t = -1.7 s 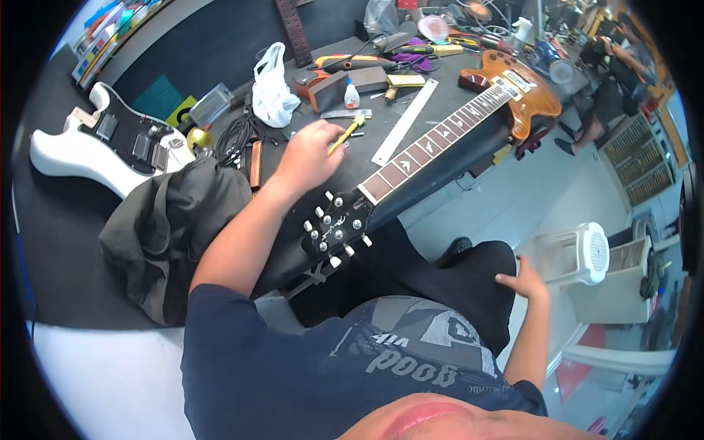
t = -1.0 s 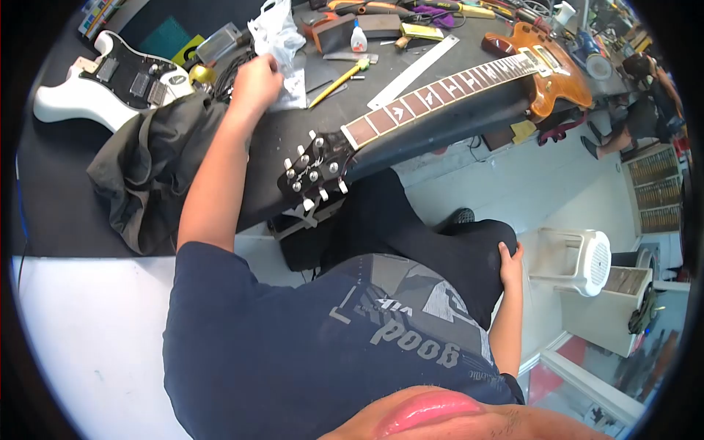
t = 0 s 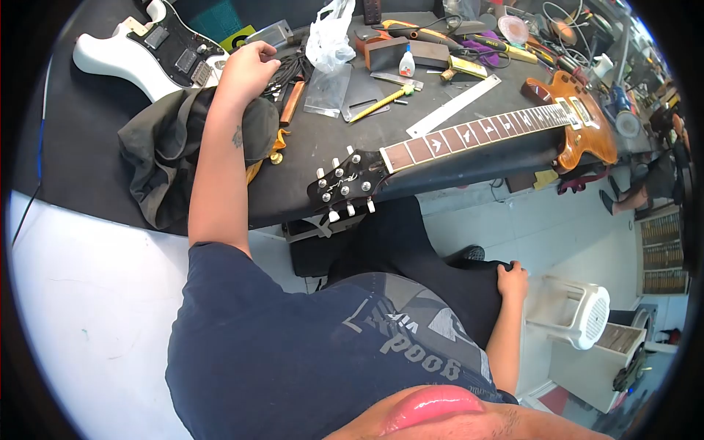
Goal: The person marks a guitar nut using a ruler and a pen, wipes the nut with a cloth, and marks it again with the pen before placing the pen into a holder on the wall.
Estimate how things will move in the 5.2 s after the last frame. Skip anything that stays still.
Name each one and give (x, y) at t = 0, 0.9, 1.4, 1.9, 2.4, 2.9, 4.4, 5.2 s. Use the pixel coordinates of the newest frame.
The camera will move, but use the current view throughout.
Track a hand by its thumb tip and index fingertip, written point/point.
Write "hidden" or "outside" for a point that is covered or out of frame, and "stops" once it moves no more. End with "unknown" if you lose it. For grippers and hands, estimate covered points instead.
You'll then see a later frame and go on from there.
yellow cloth: (267, 154) (267, 154) (267, 154) (267, 154) (267, 154) (267, 154) (267, 154) (251, 142)
left hand: (275, 62)/(270, 51) (293, 76)/(296, 70) (330, 79)/(331, 71) (337, 89)/(340, 80) (341, 91)/(342, 83) (260, 38)/(268, 6) (148, 204)/(123, 159) (247, 116)/(246, 116)
right hand: (502, 268)/(515, 264) (507, 275)/(518, 272) (505, 276)/(518, 273) (505, 275)/(518, 273) (506, 276)/(518, 274) (588, 265)/(596, 256) (541, 39)/(511, 10) unknown

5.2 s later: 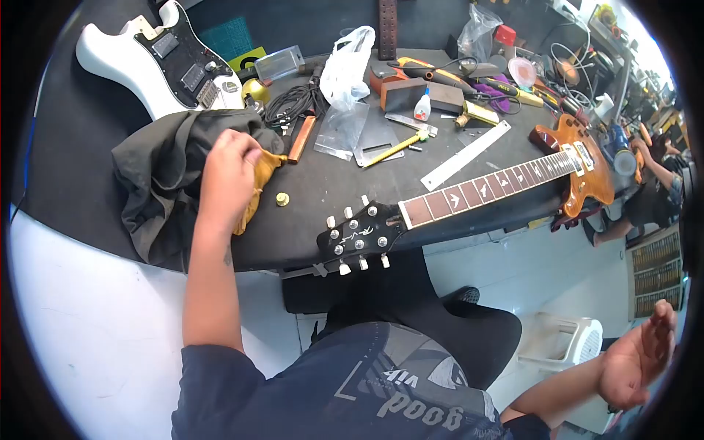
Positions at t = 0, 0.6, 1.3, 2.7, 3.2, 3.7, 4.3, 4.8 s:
yellow cloth: (260, 181) (268, 126) (344, 306) (467, 265) (432, 247) (460, 266) (456, 259) (433, 248)
left hand: (257, 152)/(256, 151) (167, 90)/(185, 89) (362, 263)/(348, 244) (325, 138)/(323, 128) stops

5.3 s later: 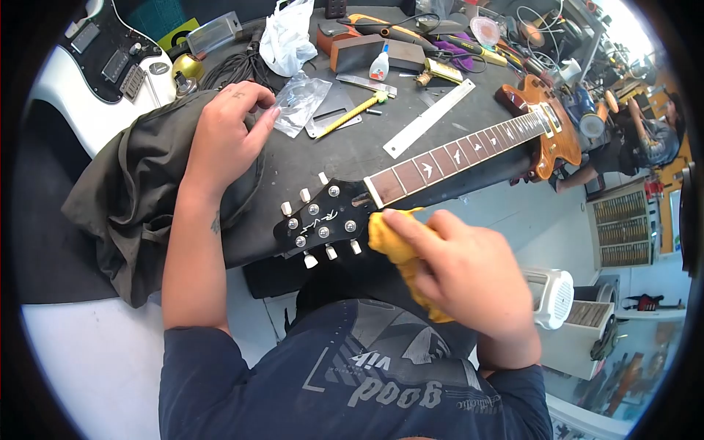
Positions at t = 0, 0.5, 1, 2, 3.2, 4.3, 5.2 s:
yellow pen with green figure topper: (350, 115) (350, 115) (350, 115) (350, 115) (350, 115) (369, 103) (346, 116)
yellow cloth: (405, 255) (393, 283) (410, 302) (391, 319) (234, 181) (206, 146) (206, 146)
left hand: (271, 112)/(268, 102) (270, 113)/(268, 103) (316, 197)/(308, 181) (425, 307)/(422, 291) (312, 145)/(306, 120) (346, 119)/(335, 112) (381, 153)/(375, 143)
right hand: (428, 264)/(398, 213) (406, 285)/(396, 240) (423, 285)/(414, 261) (395, 300)/(376, 276) (574, 431)/(562, 428) (442, 310)/(450, 303) (396, 210)/(391, 217)

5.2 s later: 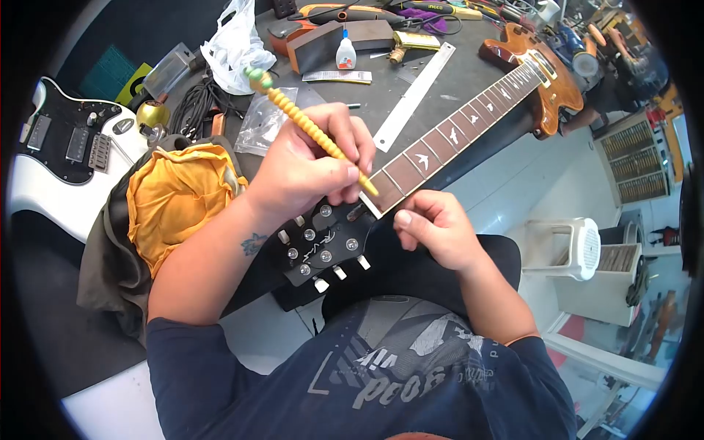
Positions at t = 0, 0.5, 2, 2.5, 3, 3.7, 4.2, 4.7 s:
yellow pen with green figure topper: (311, 130) (308, 139) (311, 139) (312, 139) (313, 137) (311, 139) (311, 150) (310, 149)
left hand: (359, 166)/(350, 155) (354, 189)/(342, 180) (360, 189)/(345, 181) (360, 188)/(346, 181) (360, 189)/(345, 181) (358, 186)/(342, 181) (365, 198)/(349, 187) (366, 199)/(350, 187)
right hand: (395, 215)/(394, 221) (378, 225)/(366, 216) (377, 225)/(366, 217) (377, 226)/(367, 220) (377, 225)/(366, 219) (377, 225)/(366, 217) (376, 225)/(370, 225) (376, 224)/(370, 224)

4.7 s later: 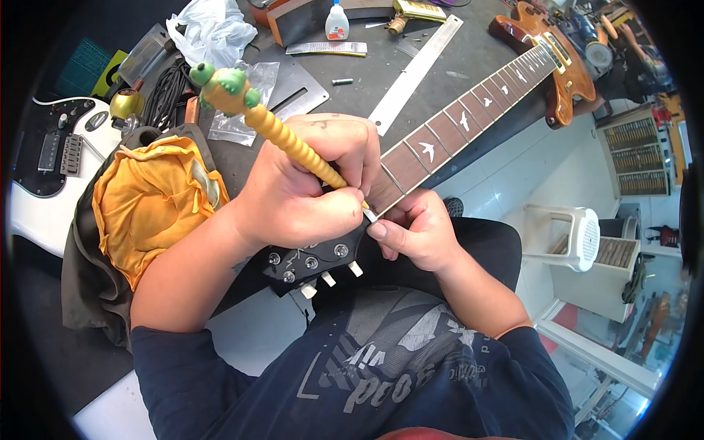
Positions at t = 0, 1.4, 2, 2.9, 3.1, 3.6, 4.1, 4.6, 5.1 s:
yellow pen with green figure topper: (286, 140) (288, 154) (282, 132) (316, 41) (319, 61) (306, 60) (290, 54) (256, 34) hidden
left hand: (357, 203)/(336, 190) (356, 213)/(340, 201) (358, 197)/(334, 183) (293, 92)/(293, 69) (296, 101)/(292, 82) (268, 93)/(267, 85) (245, 86)/(246, 83) (215, 94)/(214, 78) unknown
right hand: (369, 226)/(362, 222) (371, 227)/(359, 217) (370, 226)/(358, 214) (336, 412)/(329, 391) (338, 411)/(333, 389) (396, 380)/(401, 347) (459, 322)/(460, 300) (454, 243)/(446, 242) (451, 233)/(448, 231)

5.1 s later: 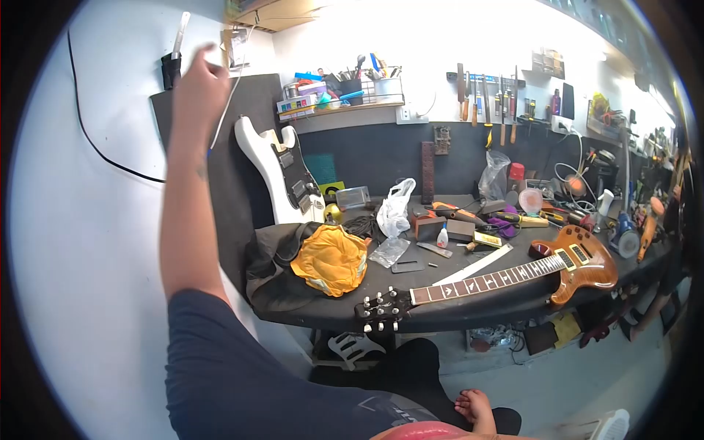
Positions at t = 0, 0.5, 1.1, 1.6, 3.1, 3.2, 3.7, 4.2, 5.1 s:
yellow pen with green figure topper: (292, 117) (164, 15) hidden hidden hidden hidden hidden hidden hidden
left hand: (224, 68)/(215, 50) (163, 36)/(161, 39) (186, 44)/(182, 45) (355, 100)/(351, 87) (162, 39)/(160, 40) (161, 46)/(160, 48) (192, 23)/(182, 17) (556, 208)/(568, 193) (614, 303)/(604, 300)
right hand: (464, 392)/(463, 393) (463, 390)/(461, 391) (465, 392)/(462, 393) (462, 390)/(460, 391) (460, 392)/(459, 392) (462, 393)/(460, 393) (459, 397)/(457, 397) (471, 399)/(467, 402) (610, 351)/(607, 355)

